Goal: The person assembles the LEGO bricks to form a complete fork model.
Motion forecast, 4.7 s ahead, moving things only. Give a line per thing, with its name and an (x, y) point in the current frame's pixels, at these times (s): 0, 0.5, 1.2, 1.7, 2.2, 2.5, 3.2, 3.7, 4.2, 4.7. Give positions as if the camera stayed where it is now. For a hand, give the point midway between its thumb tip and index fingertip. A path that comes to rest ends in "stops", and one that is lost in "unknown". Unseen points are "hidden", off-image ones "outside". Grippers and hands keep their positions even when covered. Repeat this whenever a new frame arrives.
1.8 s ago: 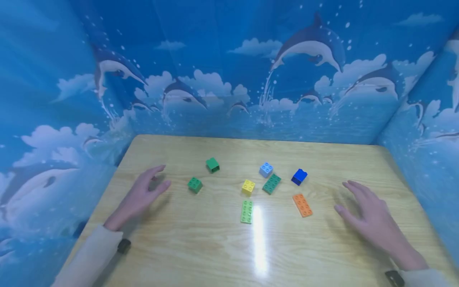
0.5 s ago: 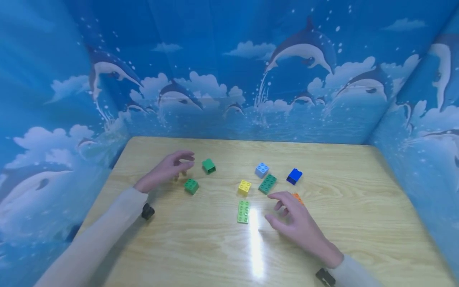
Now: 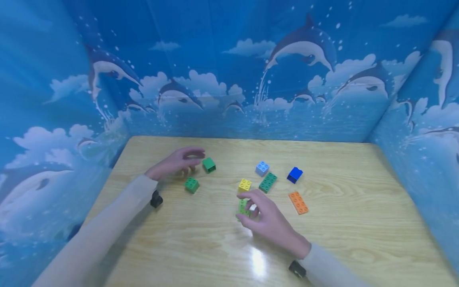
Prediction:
green 2x2 LEGO brick: (209, 165) (209, 165) (208, 166) (209, 166) (208, 166) (206, 167) (198, 166) (192, 169) (188, 174) (194, 182)
left hand: (202, 156) (210, 159) (208, 162) (205, 164) (205, 165) (203, 165) (195, 163) (189, 166) (187, 172) (190, 179)
right hand: (236, 206) (215, 201) (201, 191) (195, 187) (191, 185) (191, 186) (197, 190) stops

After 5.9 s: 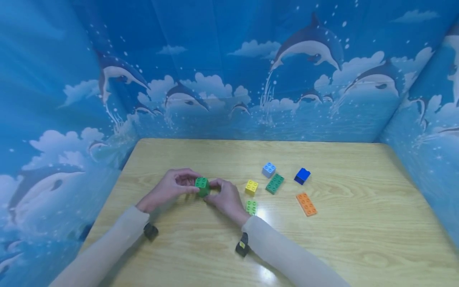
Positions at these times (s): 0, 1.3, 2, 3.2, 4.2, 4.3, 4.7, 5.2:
orange 2x4 LEGO plate: (306, 204) (306, 204) (306, 204) (308, 204) (303, 207) (303, 207) (298, 212) (285, 218)
left hand: (200, 184) (185, 195) (213, 212) (251, 214) (245, 217) stops
right hand: (204, 192) (226, 194) (277, 198) (308, 206) (307, 209) (307, 210) (302, 215) (290, 220)

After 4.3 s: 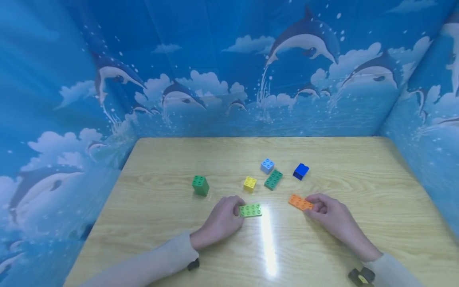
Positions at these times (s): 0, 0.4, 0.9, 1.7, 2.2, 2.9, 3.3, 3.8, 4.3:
orange 2x4 LEGO plate: (301, 203) (296, 208) (283, 214) (274, 215) stops
right hand: (305, 206) (301, 211) (288, 216) (279, 216) (279, 214) (306, 173) (306, 165) (301, 169) (300, 172)

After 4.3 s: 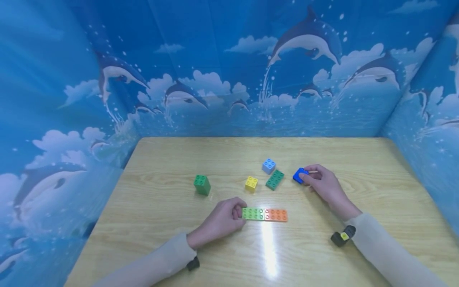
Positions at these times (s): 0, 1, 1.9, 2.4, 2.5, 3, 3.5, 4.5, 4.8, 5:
dark blue 2x2 LEGO brick: (301, 175) (291, 199) (285, 213) stops
right hand: (302, 172) (294, 198) (287, 216) (288, 212) (287, 213) (285, 214) (284, 215) (285, 200) (289, 186) (288, 181)

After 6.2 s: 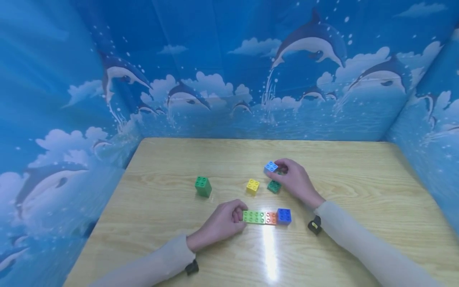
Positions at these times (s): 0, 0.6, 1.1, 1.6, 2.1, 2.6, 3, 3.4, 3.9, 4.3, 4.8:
light blue 2x2 LEGO brick: (271, 168) (274, 168) (275, 173) (273, 188) (270, 203) (268, 212) stops
right hand: (271, 168) (276, 168) (276, 171) (275, 187) (270, 202) (268, 212) stops

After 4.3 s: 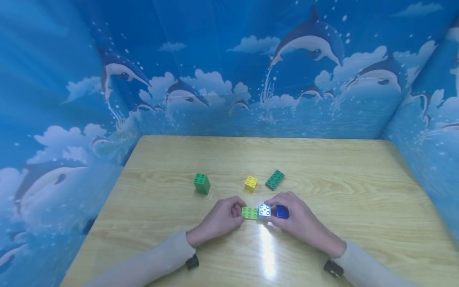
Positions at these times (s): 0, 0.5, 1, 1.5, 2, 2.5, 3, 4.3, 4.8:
yellow 2x2 LEGO brick: (251, 183) (251, 183) (251, 183) (251, 184) (252, 184) (251, 184) (251, 188) (246, 207) (248, 209)
left hand: (244, 215) (245, 213) (243, 191) (248, 183) (251, 183) (248, 184) (248, 185) (244, 205) (248, 207)

